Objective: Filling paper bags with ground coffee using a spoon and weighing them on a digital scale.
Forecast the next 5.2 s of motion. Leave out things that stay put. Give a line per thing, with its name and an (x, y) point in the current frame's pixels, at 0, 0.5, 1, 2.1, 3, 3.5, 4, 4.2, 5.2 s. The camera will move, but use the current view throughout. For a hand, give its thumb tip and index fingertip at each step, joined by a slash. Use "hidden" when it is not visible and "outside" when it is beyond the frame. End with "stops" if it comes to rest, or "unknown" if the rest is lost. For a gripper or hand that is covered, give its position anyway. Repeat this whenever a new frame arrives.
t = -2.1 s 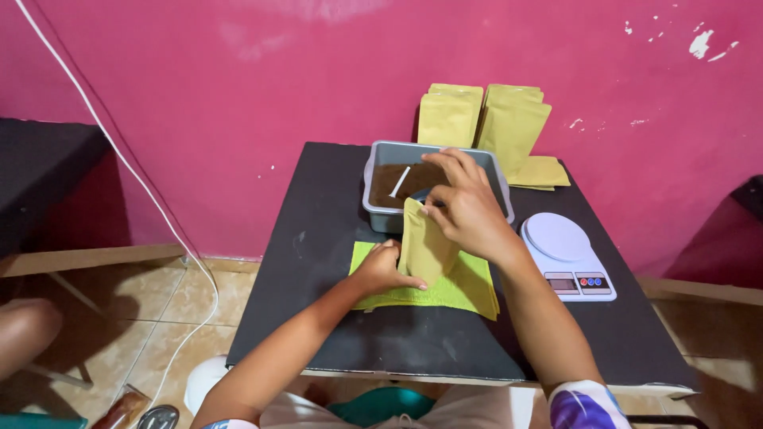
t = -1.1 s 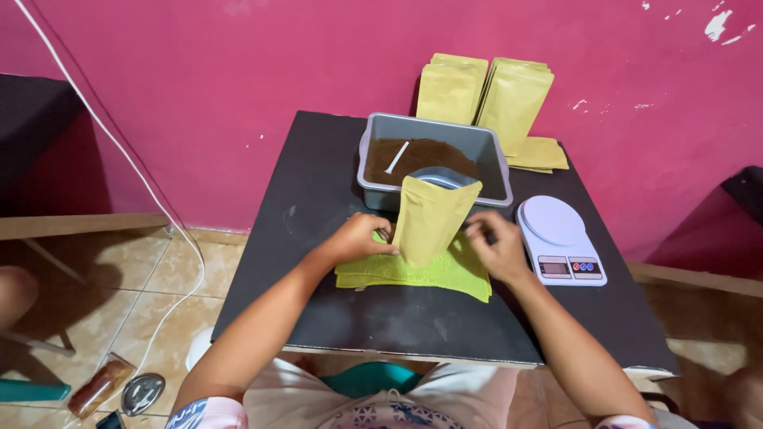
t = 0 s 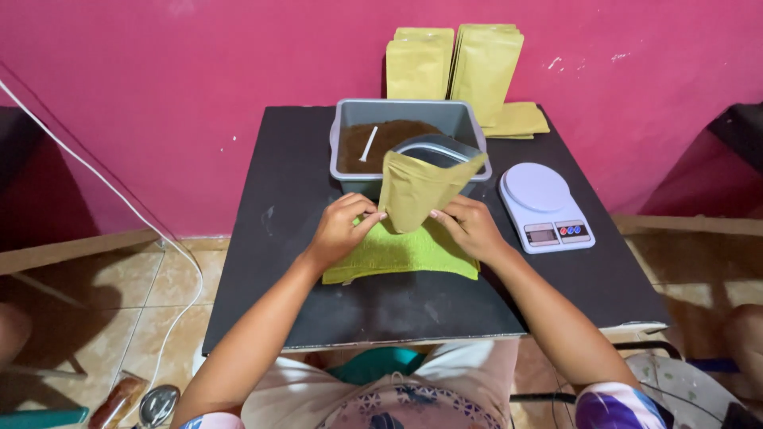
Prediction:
open yellow paper pouch with foil lining: (422, 187) (413, 200) (389, 205) (399, 211) (407, 204) (409, 200) (452, 170) (416, 199) (407, 201)
left hand: (382, 216)/(377, 218) (373, 237)/(374, 235) (365, 228)/(377, 202) (397, 268)/(401, 214) (390, 250)/(391, 203) (382, 252)/(379, 200) (379, 254)/(379, 204) (379, 251)/(381, 207) (386, 253)/(377, 232)
right hand: (428, 215)/(439, 228) (430, 243)/(436, 233) (406, 258)/(403, 245) (421, 173)/(419, 183) (402, 262)/(400, 215) (411, 252)/(410, 221) (416, 230)/(423, 198) (417, 252)/(415, 219) (469, 231)/(468, 201)

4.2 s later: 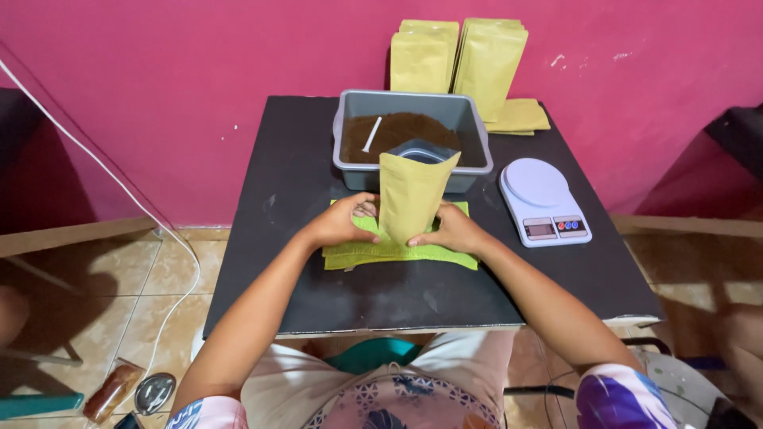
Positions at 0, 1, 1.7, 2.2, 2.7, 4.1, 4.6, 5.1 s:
open yellow paper pouch with foil lining: (412, 195) (404, 198) (404, 198) (404, 198) (404, 198) (531, 147) (563, 135) (567, 129)
left hand: (375, 246)/(378, 203) (382, 248)/(373, 228) (382, 245)/(370, 226) (382, 244)/(372, 225) (381, 243)/(373, 225) (376, 244)/(380, 221) stops
right hand: (412, 248)/(411, 215) (465, 227)/(464, 198) (473, 193)/(473, 178) (522, 188)/(563, 144) (533, 184)/(553, 152) (534, 162)/(529, 157) (575, 155)/(567, 151) (622, 160)/(621, 152)

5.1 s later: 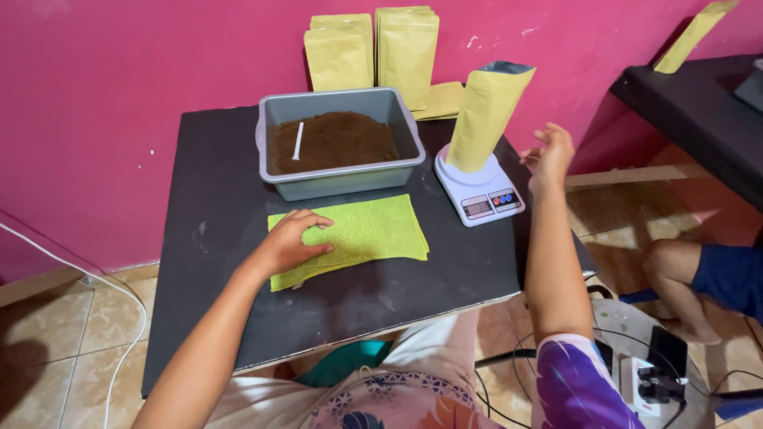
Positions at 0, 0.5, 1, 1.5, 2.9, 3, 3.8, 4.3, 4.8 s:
left hand: (330, 250)/(332, 227) (334, 248)/(327, 223) (334, 250)/(327, 223) (335, 248)/(327, 222) (338, 250)/(329, 222) (334, 252)/(328, 224) (334, 249)/(329, 223) (335, 249)/(328, 223) (344, 243)/(335, 212)
right hand: (551, 131)/(549, 123) (575, 135)/(581, 131) (572, 135)/(578, 131) (571, 136)/(578, 131) (425, 28)/(430, 24) (423, 32)/(428, 28) (409, 64)/(407, 33) (411, 57)/(414, 29) (338, 37)/(336, 31)

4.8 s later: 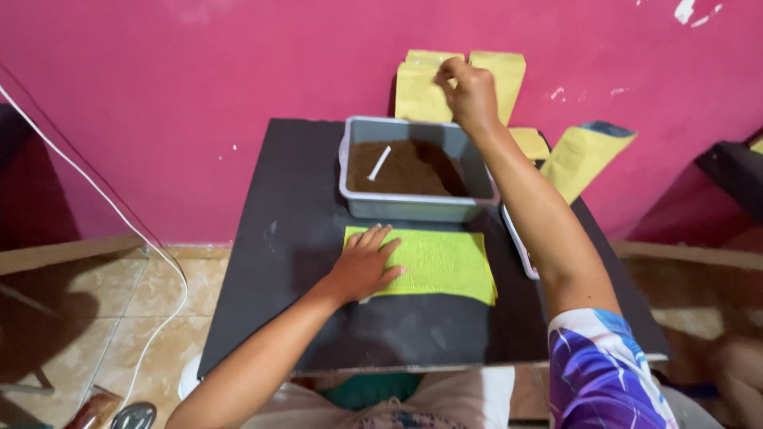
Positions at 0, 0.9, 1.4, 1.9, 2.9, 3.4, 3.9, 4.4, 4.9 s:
open yellow paper pouch with foil lining: (582, 161) (582, 161) (577, 179) (565, 180) (425, 228) (422, 226) (415, 233) (423, 242) (426, 225)
flat yellow paper pouch: (497, 95) (497, 95) (497, 95) (497, 95) (497, 95) (497, 95) (523, 84) (504, 100) (513, 110)
left hand: (400, 271)/(396, 238) (332, 199)/(321, 216) (349, 236)/(341, 197) (347, 239)/(340, 205) (397, 261)/(389, 223) (397, 274)/(387, 249) (391, 274)/(382, 246) (393, 271)/(390, 244) (404, 266)/(390, 228)
right hand: (437, 78)/(438, 73) (634, 169)/(687, 158) (630, 174)/(615, 156) (580, 194)/(579, 179) (430, 267)/(433, 234) (516, 161)/(541, 135) (545, 93)/(540, 93) (526, 121)/(531, 112) (537, 132)/(537, 114)

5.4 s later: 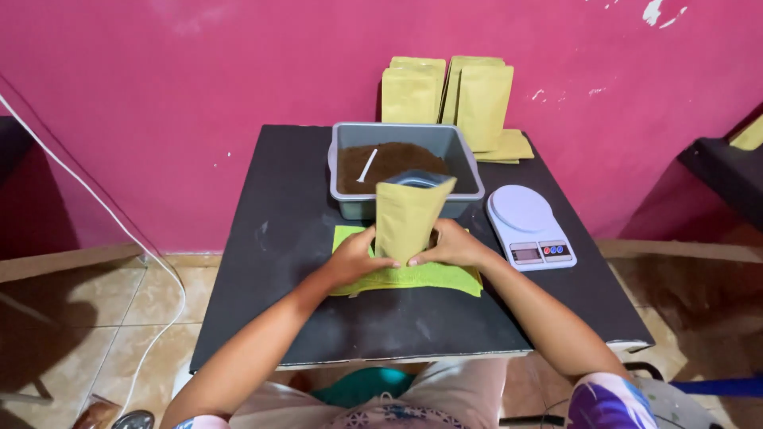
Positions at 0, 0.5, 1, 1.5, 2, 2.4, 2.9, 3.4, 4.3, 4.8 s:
open yellow paper pouch with foil lining: (408, 219) (414, 220) (411, 198) (416, 222) (412, 226) (425, 145) (406, 233) (410, 217) stops
left hand: (401, 268)/(390, 236) (398, 268)/(383, 216) (403, 252)/(387, 225) (395, 245)/(386, 206) (403, 277)/(391, 246) (412, 226)/(393, 186) (396, 288)/(389, 246) (398, 272)/(387, 235) (397, 270)/(388, 238) (395, 267)/(384, 242)
right hand: (412, 265)/(411, 240) (419, 273)/(417, 234) (413, 254)/(415, 229) (427, 254)/(420, 225) (417, 275)/(413, 247) (435, 216)/(433, 177) (416, 278)/(408, 244) (416, 267)/(413, 241) (417, 268)/(411, 238) (410, 268)/(413, 243)

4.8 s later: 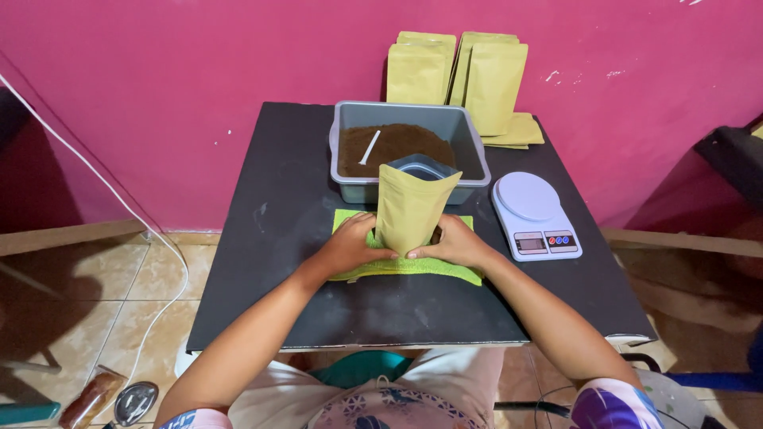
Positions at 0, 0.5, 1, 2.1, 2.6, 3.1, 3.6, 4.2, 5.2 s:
open yellow paper pouch with foil lining: (411, 209) (408, 164) (407, 206) (401, 215) (411, 198) (401, 222) (400, 225) (405, 210) (415, 190)
left hand: (396, 257)/(386, 231) (403, 224)/(387, 184) (401, 222)/(384, 175) (392, 270)/(389, 232) (396, 253)/(388, 213) (407, 246)/(390, 199) (384, 280)/(393, 240) (391, 263)/(386, 218) (403, 240)/(385, 191)
right hand: (412, 258)/(415, 232) (418, 218)/(433, 176) (421, 220)/(437, 172) (401, 265)/(404, 243) (403, 250)/(418, 228) (410, 248)/(424, 214) (407, 277)/(407, 248) (408, 256)/(419, 236) (417, 238)/(437, 184)

